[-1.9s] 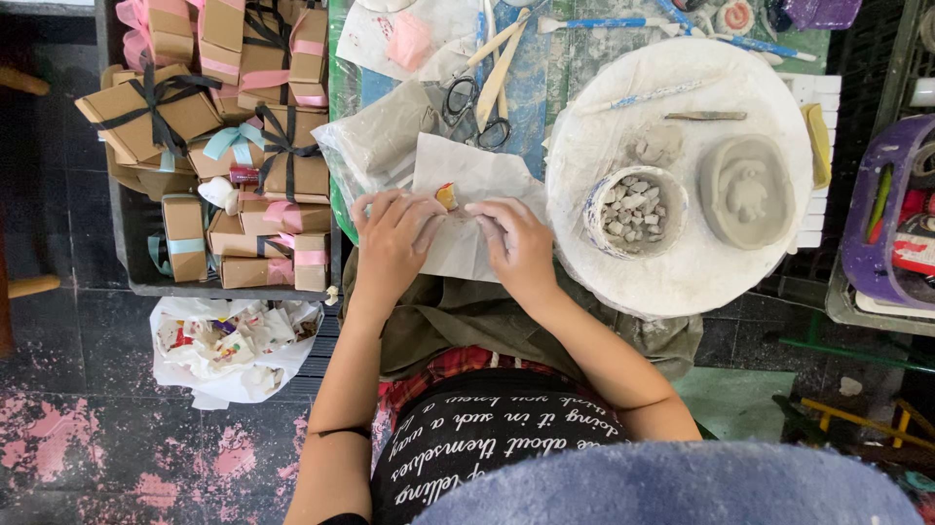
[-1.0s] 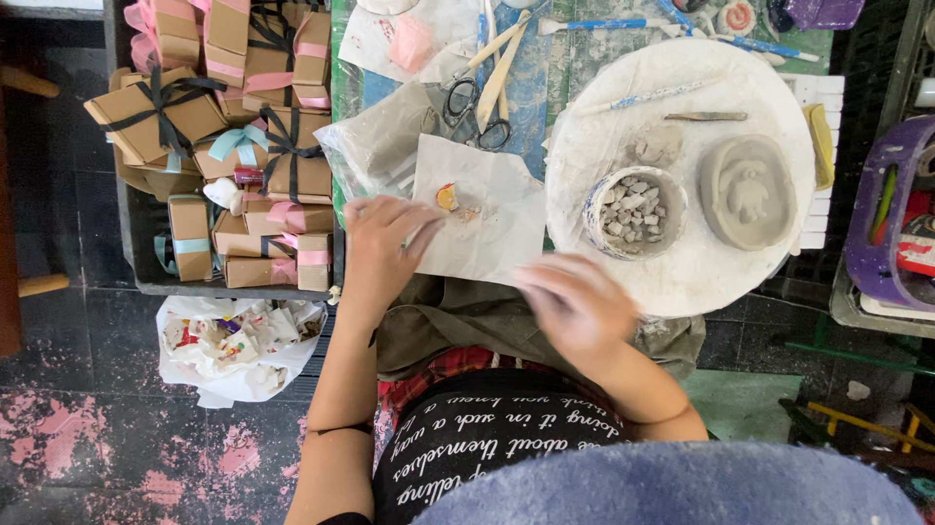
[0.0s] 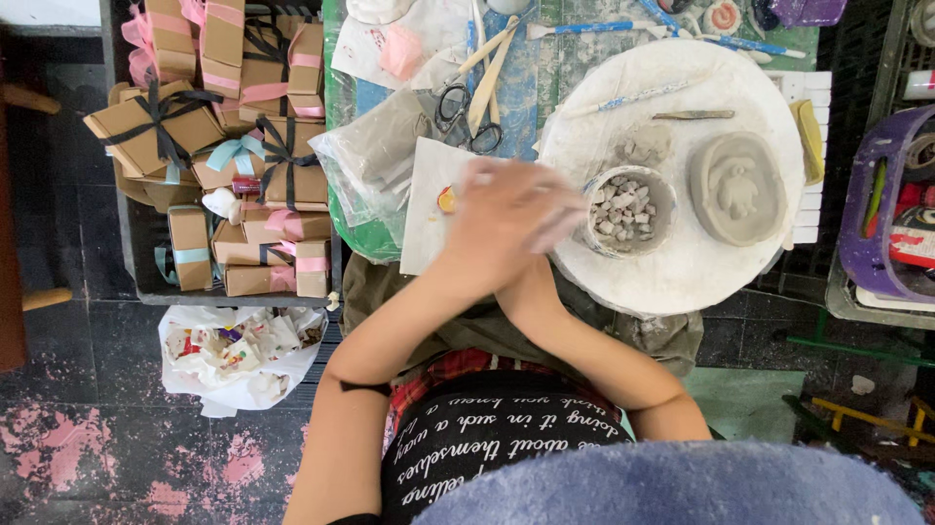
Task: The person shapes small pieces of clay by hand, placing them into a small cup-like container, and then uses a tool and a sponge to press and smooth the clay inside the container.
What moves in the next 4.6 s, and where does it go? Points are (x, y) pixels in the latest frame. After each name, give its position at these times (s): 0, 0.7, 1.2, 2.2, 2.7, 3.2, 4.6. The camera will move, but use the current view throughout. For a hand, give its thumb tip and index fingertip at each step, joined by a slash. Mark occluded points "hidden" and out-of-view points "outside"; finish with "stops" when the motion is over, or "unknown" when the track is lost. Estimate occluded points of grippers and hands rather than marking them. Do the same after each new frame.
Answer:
small clay piece with red and yellow paint: (447, 200) (452, 198) (465, 217) (462, 206) (465, 204) (460, 206) (476, 197)
left hand: (570, 223)/(573, 204) (465, 218)/(448, 183) (466, 228)/(455, 204) (452, 209)/(447, 196) (444, 204)/(447, 186) (446, 208)/(450, 197) (470, 210)/(468, 181)
right hand: (496, 261)/(488, 241) (593, 236)/(604, 224) (486, 243)/(486, 203) (477, 211)/(471, 195) (478, 207)/(469, 191) (464, 213)/(464, 199) (480, 211)/(477, 190)

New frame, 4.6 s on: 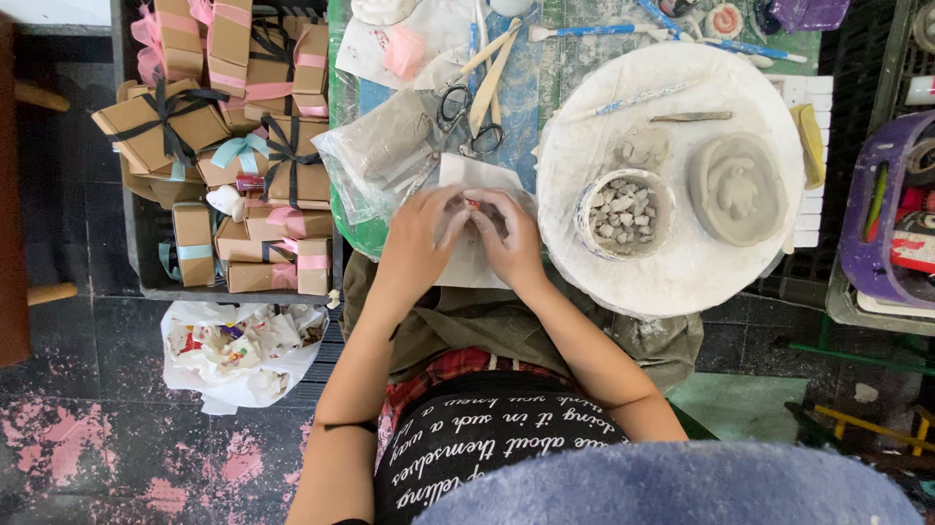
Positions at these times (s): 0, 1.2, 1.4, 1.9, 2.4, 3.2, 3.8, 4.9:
small clay piece with red and yellow paint: (470, 203) (463, 204) (467, 205) (470, 200) (471, 210) (643, 205) (634, 216) (561, 277)
left hand: (464, 215)/(462, 186) (458, 212)/(462, 193) (458, 212)/(459, 201) (463, 215)/(457, 189) (446, 201)/(450, 183) (469, 203)/(469, 187) (472, 204)/(474, 187) (419, 266)/(433, 229)
right hand: (475, 216)/(473, 195) (471, 215)/(473, 193) (472, 214)/(491, 217) (472, 211)/(476, 195) (475, 218)/(478, 206) (639, 214)/(635, 193) (638, 224)/(632, 199) (548, 279)/(548, 256)

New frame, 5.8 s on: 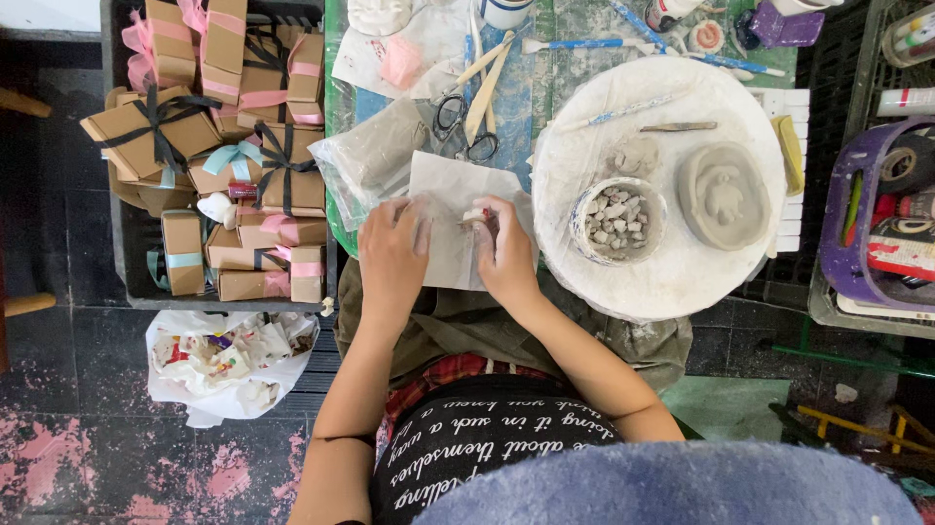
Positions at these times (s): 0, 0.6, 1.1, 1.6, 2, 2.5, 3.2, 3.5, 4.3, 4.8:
white paper tissue: (463, 220) (463, 220) (463, 220) (463, 220) (463, 220) (463, 220) (465, 254) (466, 266) (459, 257) (455, 249)
small clay piece with red and yellow paint: (478, 214) (477, 209) (475, 209) (477, 206) (478, 220) (545, 299) hidden hidden hidden hidden
black-handled scissors: (457, 133) (457, 133) (457, 133) (457, 133) (457, 133) (457, 133) (457, 133) (451, 137) (451, 156) (449, 169)
left hand: (428, 222)/(422, 202) (449, 219)/(443, 214) (446, 232)/(440, 227) (452, 229)/(453, 215) (447, 218)/(444, 206) (536, 211)/(537, 195) (465, 254)/(454, 214) (479, 274)/(456, 222) (476, 259)/(454, 206) (459, 240)/(448, 206)
right hand: (480, 227)/(481, 202) (481, 221)/(485, 195) (478, 219)/(483, 195) (477, 218)/(482, 193) (476, 230)/(482, 208) (539, 296)/(540, 288) (468, 198)/(454, 169) (476, 172)/(464, 145) (482, 179)/(483, 169) (469, 209)/(476, 194)

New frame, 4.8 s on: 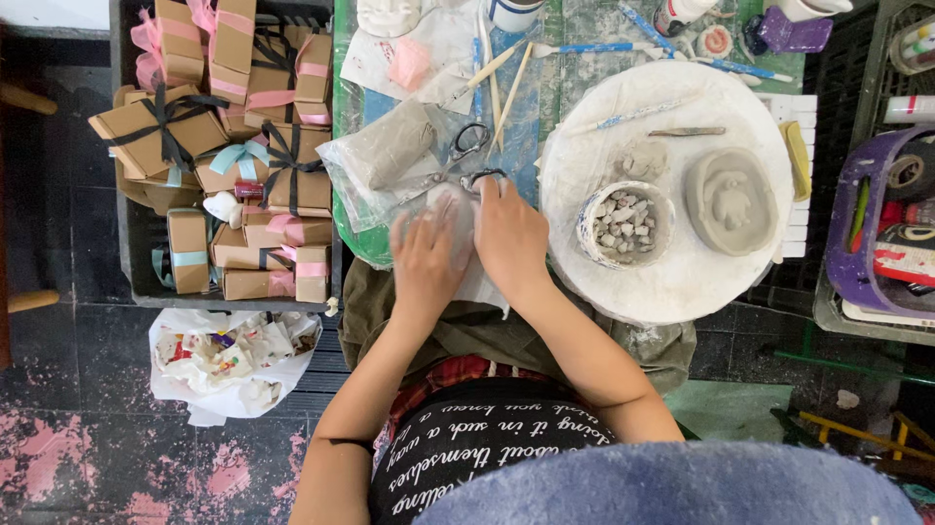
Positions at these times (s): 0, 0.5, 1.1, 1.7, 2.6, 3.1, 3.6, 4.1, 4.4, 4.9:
small clay piece with red and yellow paint: hidden (595, 245) (632, 257) (668, 212) (635, 202) (655, 214) (674, 220) (638, 213) (639, 217) (641, 224)
left hand: (466, 236)/(456, 201) (469, 246)/(456, 225) (484, 222)/(466, 191) (622, 242)/(641, 191) (623, 215)/(630, 198) (615, 221)/(629, 189) (622, 222)/(630, 198) (616, 220)/(628, 202) (610, 220)/(623, 192) (609, 226)/(630, 204)
right hand: (476, 205)/(484, 190) (582, 244)/(572, 212) (622, 256)/(648, 228) (665, 223)/(682, 195) (648, 216)/(656, 205) (652, 220)/(660, 195) (674, 218)/(677, 204) (649, 222)/(645, 198) (633, 231)/(643, 206) (638, 237)/(655, 207)

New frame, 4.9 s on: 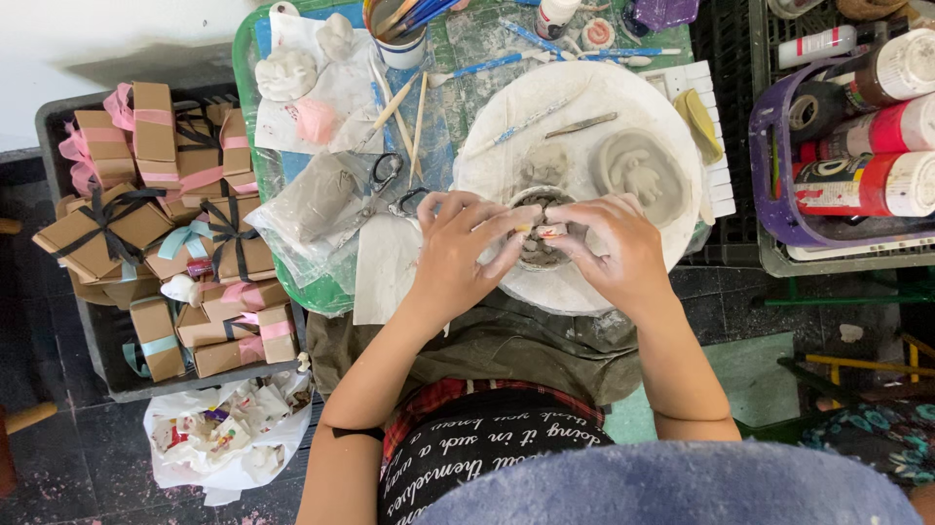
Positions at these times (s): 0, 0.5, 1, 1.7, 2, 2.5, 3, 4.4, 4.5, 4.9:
small clay piece with red and yellow paint: (551, 230) (548, 232) (552, 230) (549, 226) (545, 220) (555, 226) (592, 224) (553, 219) (548, 222) (516, 210)
small yellow clay fragment: (523, 227) (388, 255) (386, 248) stops
left hand: (522, 239)/(531, 215) (397, 263)/(391, 248) (539, 241)/(544, 218) (536, 232)/(538, 217) (529, 225)/(529, 219) (527, 240)/(530, 224) (524, 243)/(525, 232) (542, 232)/(547, 213) (540, 232)/(543, 208) (513, 223)/(513, 197)
right hand: (553, 242)/(558, 212) (548, 242)/(545, 223) (554, 238)/(558, 212) (557, 236)/(560, 215) (551, 230)/(555, 214) (559, 239)/(551, 211) (580, 225)/(583, 221) (555, 233)/(569, 209) (554, 232)/(564, 210) (566, 261)/(566, 253)

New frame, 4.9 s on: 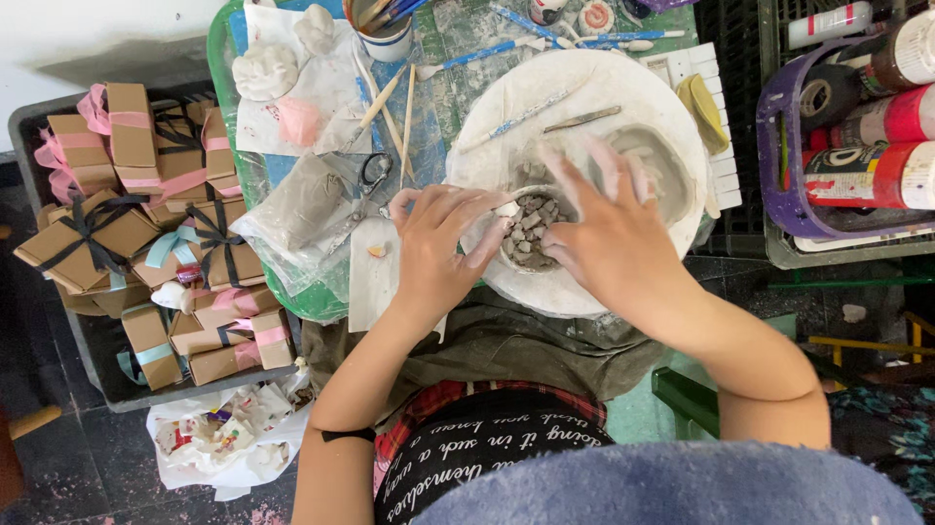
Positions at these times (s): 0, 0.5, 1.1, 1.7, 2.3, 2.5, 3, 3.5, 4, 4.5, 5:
white paper tissue: (399, 277) (399, 277) (399, 277) (399, 277) (399, 277) (399, 277) (386, 293) stops
small clay piece with red and yellow paint: (507, 209) (505, 213) (513, 221) (533, 247) stops
small yellow clay fragment: (377, 251) (377, 251) (377, 251) (377, 251) hidden hidden hidden (385, 280) (392, 288) (511, 227) (545, 210)
left hand: (503, 224)/(502, 198) (502, 229)/(496, 206) (511, 237)/(509, 212) (497, 229)/(499, 210) (485, 248)/(477, 246) (402, 259)/(392, 258) (372, 290)/(363, 285) (376, 293)/(362, 277) (389, 292)/(370, 286) (501, 249)/(488, 231) (522, 239)/(527, 205)
right hand: (559, 261)/(558, 252) (547, 254)/(559, 250) (559, 232)/(563, 218) (566, 228)/(567, 212) (500, 254)/(508, 238) (438, 280)/(439, 267) (383, 262)/(377, 248) (398, 285)/(388, 268) (404, 284)/(396, 272) (523, 222)/(515, 212) (552, 220)/(554, 192)

